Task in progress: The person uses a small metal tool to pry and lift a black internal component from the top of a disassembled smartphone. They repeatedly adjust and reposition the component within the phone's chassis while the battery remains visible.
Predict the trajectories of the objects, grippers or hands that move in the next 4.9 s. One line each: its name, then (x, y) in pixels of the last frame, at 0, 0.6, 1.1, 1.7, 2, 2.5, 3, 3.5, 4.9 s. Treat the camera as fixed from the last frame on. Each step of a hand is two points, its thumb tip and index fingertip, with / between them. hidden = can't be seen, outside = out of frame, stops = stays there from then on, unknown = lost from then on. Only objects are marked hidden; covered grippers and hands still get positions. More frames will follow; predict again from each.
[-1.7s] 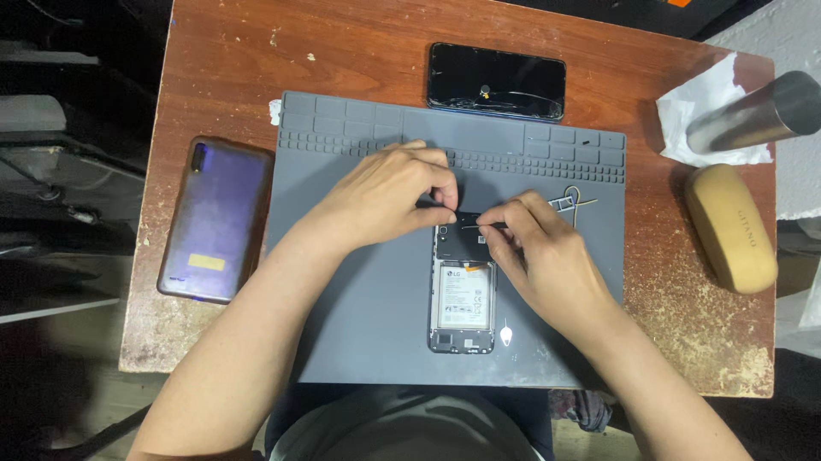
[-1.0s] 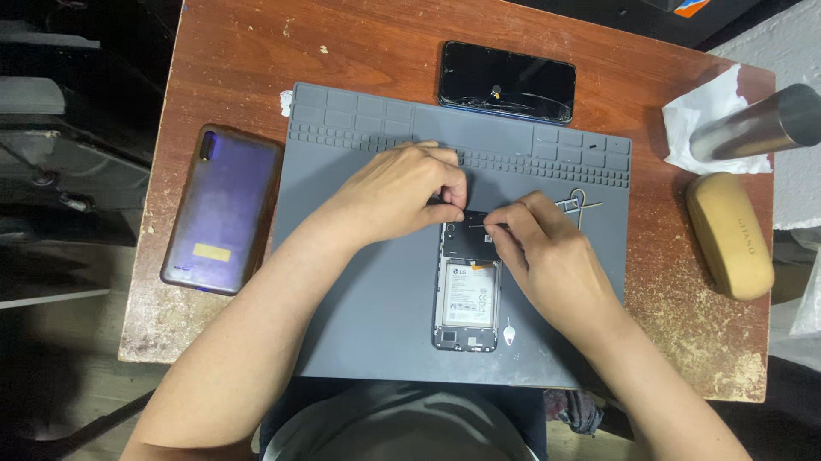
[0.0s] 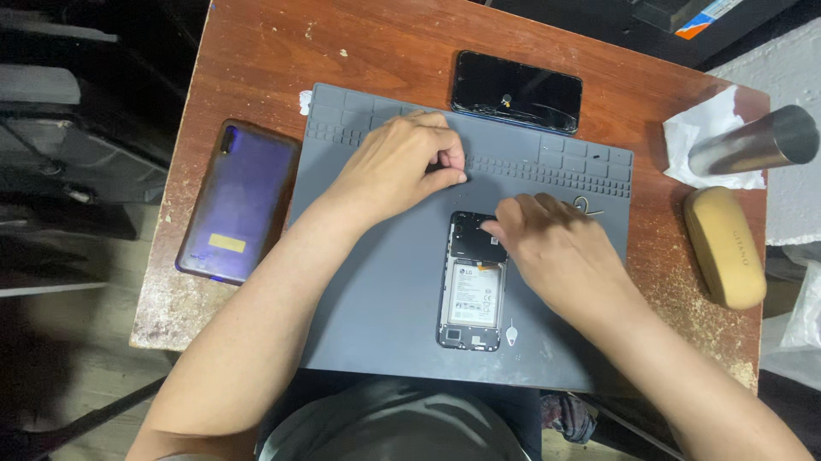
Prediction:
small black-handled metal screwdriver: hidden hidden hidden (487, 228) (495, 244) (514, 263) (533, 269) (519, 271) (475, 264)
left hand: (456, 178)/(445, 177) (457, 186)/(450, 183) (457, 195)/(449, 194) (459, 220)/(449, 220) (453, 251)/(444, 251) (460, 254)/(450, 250) (452, 248)/(449, 250) (449, 248)/(442, 243) (448, 252)/(451, 259)
right hand: (493, 224)/(511, 231) (504, 225)/(511, 235) (500, 224)/(510, 231) (502, 231)/(514, 231) (510, 250)/(519, 247) (522, 272)/(531, 269) (535, 275)/(536, 273) (524, 278)/(526, 274) (478, 269)/(484, 268)

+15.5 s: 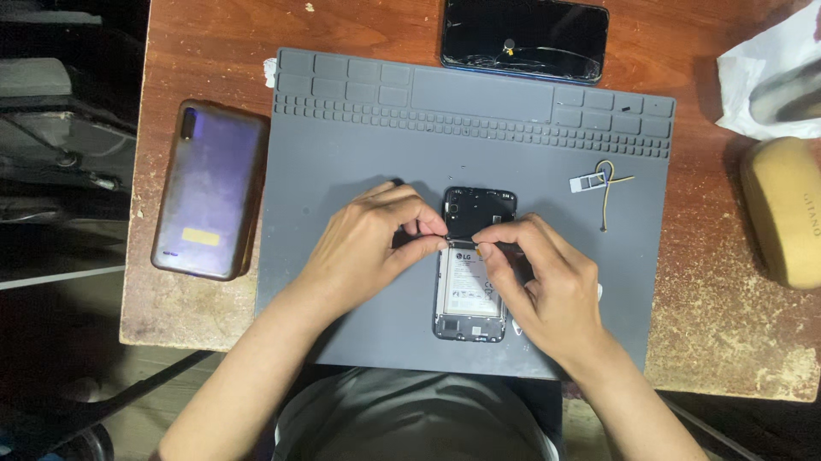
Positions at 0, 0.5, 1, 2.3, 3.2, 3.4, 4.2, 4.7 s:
small black-handled metal screwdriver: (472, 242) (464, 242) (451, 243) hidden (541, 253) (540, 253) (521, 244) (513, 247)
left hand: (440, 245)/(436, 237) (443, 245)/(436, 237) (442, 247)/(431, 239) (449, 184)/(445, 180) (448, 168)/(438, 180) (442, 165)/(435, 177) (447, 170)/(434, 172) (447, 178)/(435, 170)
right hand: (488, 243)/(479, 240) (475, 243)/(468, 245) (464, 250)/(494, 258) (462, 251)/(489, 266) (549, 258)/(566, 266) (547, 259)/(565, 266) (534, 254)/(548, 259) (529, 255)/(543, 261)

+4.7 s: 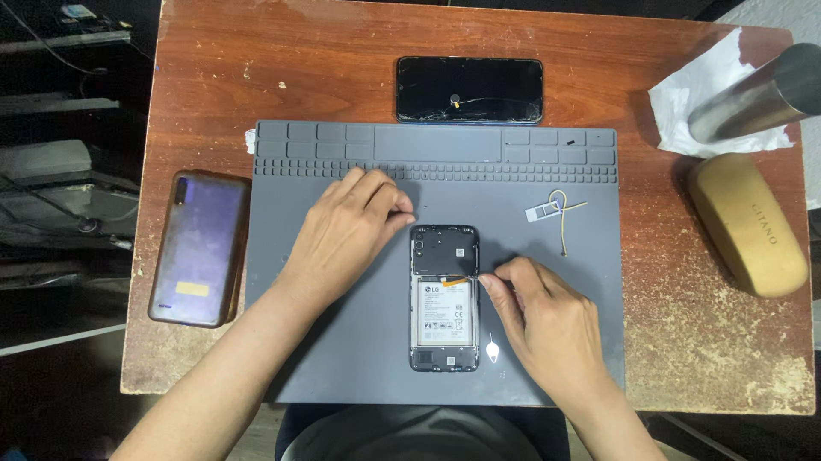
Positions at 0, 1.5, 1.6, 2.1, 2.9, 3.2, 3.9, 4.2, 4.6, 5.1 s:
small black-handled metal screwdriver: (476, 275) (469, 280) (469, 280) (469, 277) (466, 274) (464, 274) (472, 275) (501, 275) (501, 277) (489, 270)
left hand: (410, 216)/(397, 210) (447, 276)/(441, 269) (447, 275)/(441, 270) (450, 276)/(446, 270) (452, 275)/(446, 271) (451, 267)/(449, 263) (442, 264)/(444, 262) (434, 255)/(431, 250) (424, 250)/(422, 245) (421, 250)/(413, 248)
right hand: (490, 282)/(505, 286) (473, 285)/(486, 287) (473, 285)/(485, 287) (473, 282)/(485, 284) (472, 284)/(478, 283) (471, 285)/(479, 284) (478, 280)/(481, 277) (498, 281)/(499, 272) (496, 272)/(499, 263) (482, 270)/(482, 268)

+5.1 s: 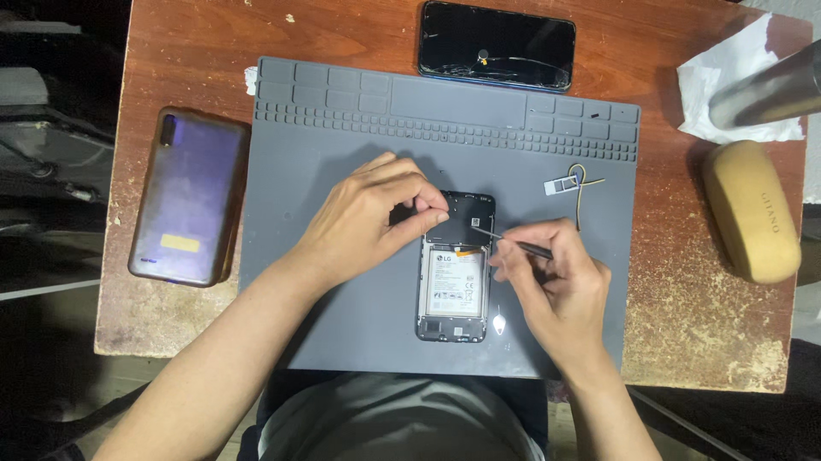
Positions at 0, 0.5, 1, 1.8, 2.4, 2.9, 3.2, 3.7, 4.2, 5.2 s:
small black-handled metal screwdriver: (513, 242) (503, 243) (489, 249) (489, 248) (470, 247) hidden hidden hidden (470, 245) (497, 234)
left hand: (444, 216)/(435, 214) (443, 216)/(432, 216) (441, 217)/(429, 217) (442, 218)/(428, 216) (419, 185)/(417, 190) (424, 182)/(420, 173) (437, 180)/(435, 177) (435, 161)/(430, 171) (424, 189)/(413, 191) (423, 202)/(422, 191)
right hand: (506, 241)/(505, 239) (504, 243)/(500, 239) (510, 251)/(493, 250) (489, 244)/(491, 246) (483, 258)/(499, 254) (476, 251)/(504, 251) (474, 253)/(508, 254) (471, 255)/(506, 262) (486, 253)/(496, 255) (507, 243)/(507, 241)

